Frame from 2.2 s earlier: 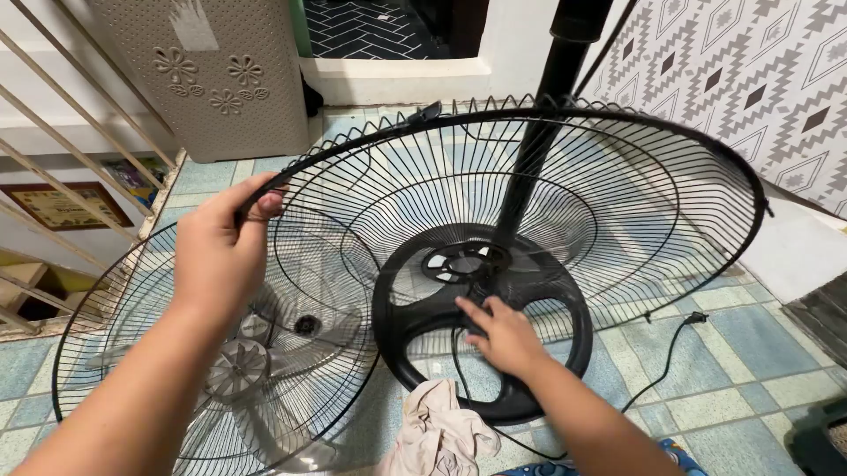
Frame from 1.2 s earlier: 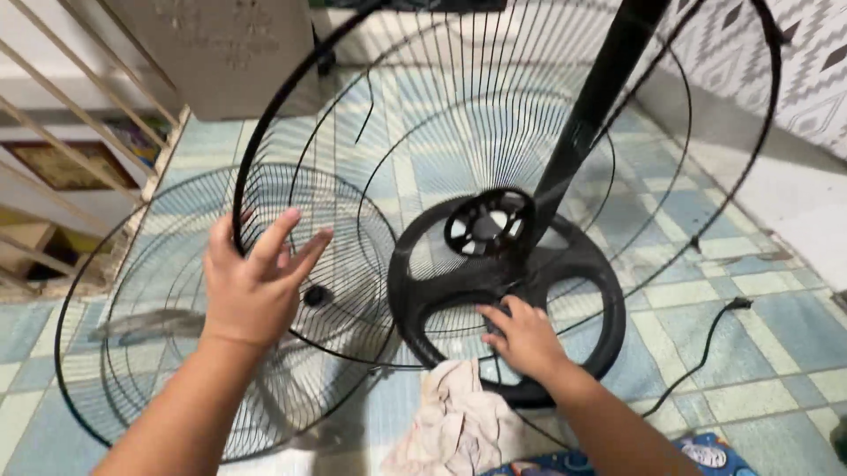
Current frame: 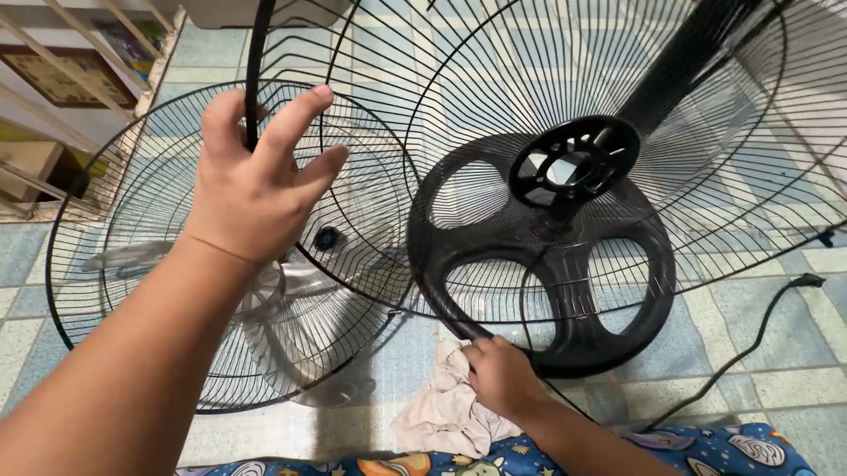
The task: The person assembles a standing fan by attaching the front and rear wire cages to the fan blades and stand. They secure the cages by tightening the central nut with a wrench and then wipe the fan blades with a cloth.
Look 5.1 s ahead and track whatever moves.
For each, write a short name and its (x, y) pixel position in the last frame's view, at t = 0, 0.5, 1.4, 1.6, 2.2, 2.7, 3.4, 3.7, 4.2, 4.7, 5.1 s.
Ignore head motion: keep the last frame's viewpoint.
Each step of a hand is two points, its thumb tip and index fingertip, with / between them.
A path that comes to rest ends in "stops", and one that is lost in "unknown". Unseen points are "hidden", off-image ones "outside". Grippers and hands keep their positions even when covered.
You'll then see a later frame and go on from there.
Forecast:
black wire rear fan cage: (572, 148) (562, 149) (566, 122) (588, 116) (609, 149) (605, 166) (603, 178) (610, 180) (610, 190) (597, 201) (596, 162)
black plastic locking nut: hidden hidden (508, 306) (527, 296) (781, 131) outside outside outside outside outside outside
left hand: (318, 155)/(333, 159) (283, 119)/(307, 115) (315, 116)/(325, 106) (313, 127)/(335, 107) (285, 90)/outside (297, 136)/(295, 62) (294, 156)/(277, 40) (285, 164)/(284, 71) (291, 169)/(304, 107) (302, 157)/(300, 135) (320, 145)/(333, 134)
right hand: (473, 376)/(465, 355) (501, 321)/(484, 291) (498, 311)/(500, 309) (517, 297)/(519, 293) (731, 135)/(737, 127) outside outside outside outside outside (844, 235)/outside

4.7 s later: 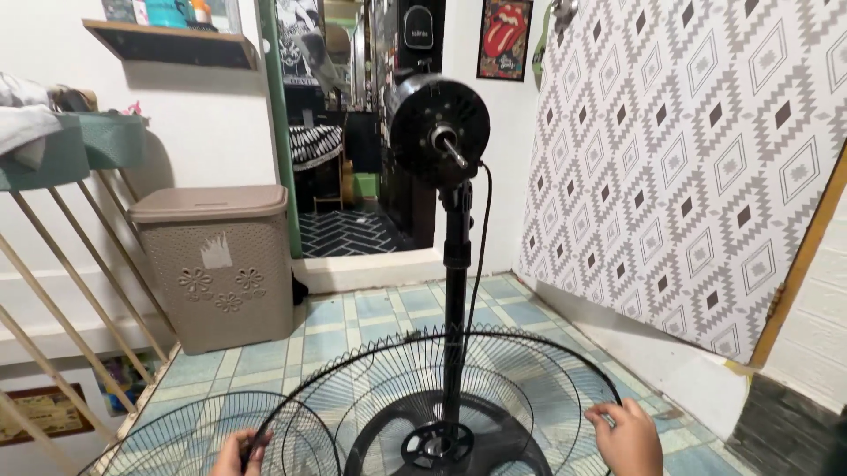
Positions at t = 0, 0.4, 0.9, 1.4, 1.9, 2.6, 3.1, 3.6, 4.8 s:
black wire rear fan cage: (441, 420) (444, 397) (445, 394) (444, 393) (452, 375) (454, 251) (454, 190) (469, 129) (446, 118)
black plastic locking nut: (607, 419) (603, 418) (602, 416) (605, 416) (638, 368) (709, 264) (727, 184) (762, 127) (667, 93)
left hand: (263, 430)/(263, 415) (275, 420)/(285, 411) unknown
right hand: (588, 413)/(595, 412) (583, 412)/(588, 408) (585, 416)/(588, 411) (587, 412)/(591, 406) (594, 374)/(597, 371) (672, 255)/(684, 257) (686, 180)/(702, 179) (719, 129)/(728, 131) (637, 94)/(648, 98)

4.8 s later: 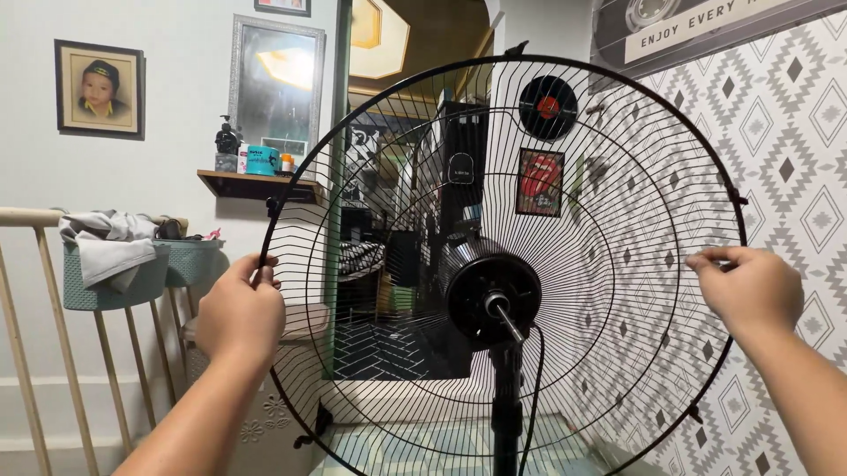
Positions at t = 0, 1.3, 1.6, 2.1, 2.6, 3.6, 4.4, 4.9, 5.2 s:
black wire rear fan cage: (498, 284) (500, 290) (499, 283) (499, 283) (493, 282) (517, 278) (503, 274) stops
black plastic locking nut: (725, 266) (726, 259) (726, 250) (715, 247) (715, 245) (531, 362) (571, 322) (541, 283) (514, 292)
left hand: (264, 270)/(271, 263) (266, 291)/(272, 281) (269, 289)/(274, 278) (422, 327)/(387, 258) (502, 329)/(487, 263) (505, 334)/(507, 262) (501, 327)/(505, 255) (499, 322)/(499, 250) (504, 323)/(497, 248)
right hand: (692, 265)/(704, 268) (692, 259)/(705, 262) (694, 251)/(706, 255) (688, 249)/(699, 255) (683, 242)/(693, 242) (498, 358)/(511, 359) (550, 317)/(551, 317) (559, 266)/(560, 267) (507, 296)/(523, 288)

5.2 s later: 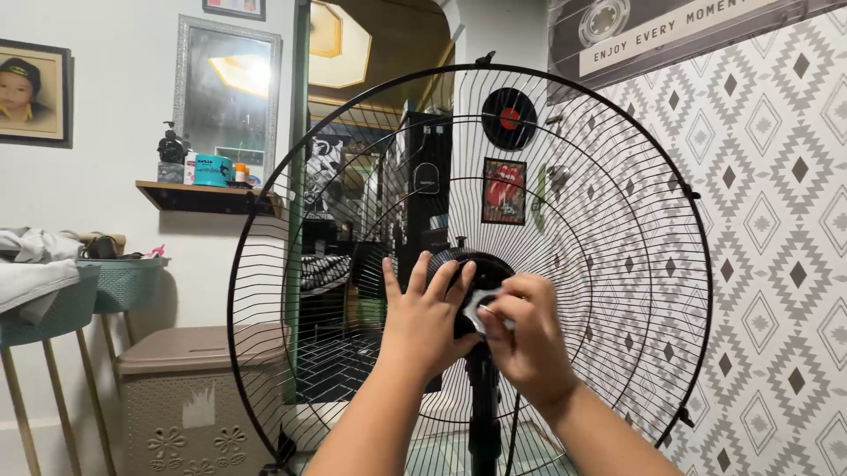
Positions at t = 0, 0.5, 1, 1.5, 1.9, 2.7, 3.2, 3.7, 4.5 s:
left hand: (476, 341)/(467, 261) (479, 345)/(463, 262) (485, 330)/(466, 261) (486, 338)/(466, 263) (482, 329)/(473, 273) (470, 346)/(467, 271) (460, 356)/(465, 273) (471, 336)/(468, 271) (467, 327)/(468, 282)
right hand: (480, 313)/(497, 305) (475, 339)/(478, 329) (494, 333)/(501, 335) (511, 288)/(515, 293) (517, 293)/(501, 281) (475, 329)/(487, 287) (470, 335)/(506, 304) (523, 305)/(529, 293) (501, 311)/(502, 318)

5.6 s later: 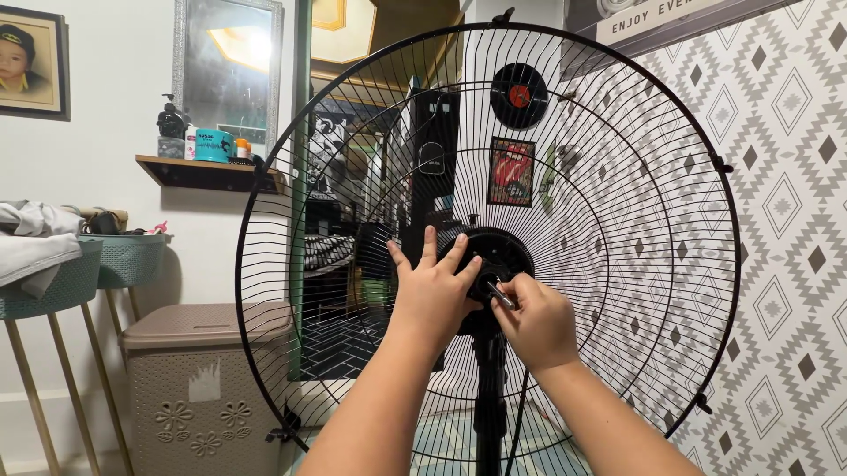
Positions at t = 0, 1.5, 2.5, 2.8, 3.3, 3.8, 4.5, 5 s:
right hand: (493, 296)/(507, 295) (496, 287)/(491, 273) (500, 284)/(491, 275) (496, 282)/(490, 273) (496, 291)/(509, 292) (510, 301)/(514, 294) (523, 290)/(524, 289) (507, 289)/(513, 289)

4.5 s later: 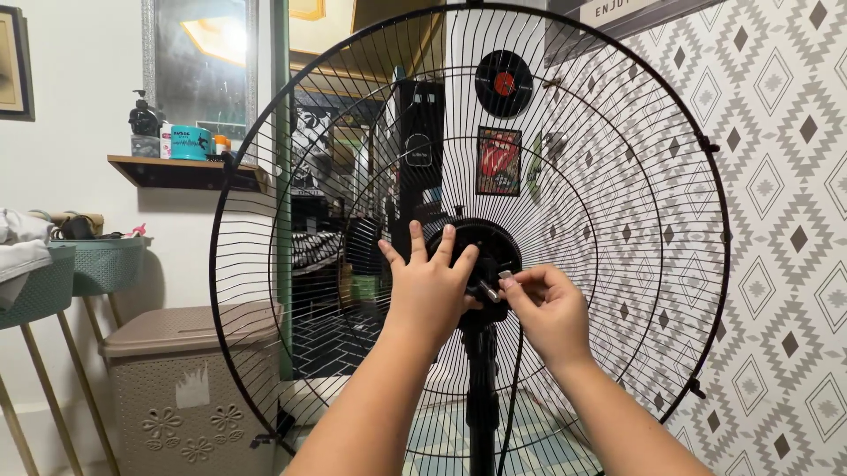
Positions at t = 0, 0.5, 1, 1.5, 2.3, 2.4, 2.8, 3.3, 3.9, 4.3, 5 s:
left hand: (475, 301)/(472, 243) (477, 296)/(471, 239) (480, 299)/(470, 243) (483, 300)/(466, 249) (476, 297)/(461, 240) (470, 304)/(459, 241) (455, 310)/(456, 243) (460, 311)/(459, 241) (458, 313)/(454, 242) (461, 313)/(452, 244) (460, 313)/(466, 246)
right hand: (509, 281)/(511, 279) (493, 280)/(499, 280) (488, 277)/(495, 276) (482, 275)/(490, 271) (477, 302)/(466, 244) (477, 301)/(464, 246) (466, 299)/(484, 247) (473, 297)/(483, 254) (467, 295)/(463, 246) (457, 292)/(487, 253) (497, 327)/(503, 256)

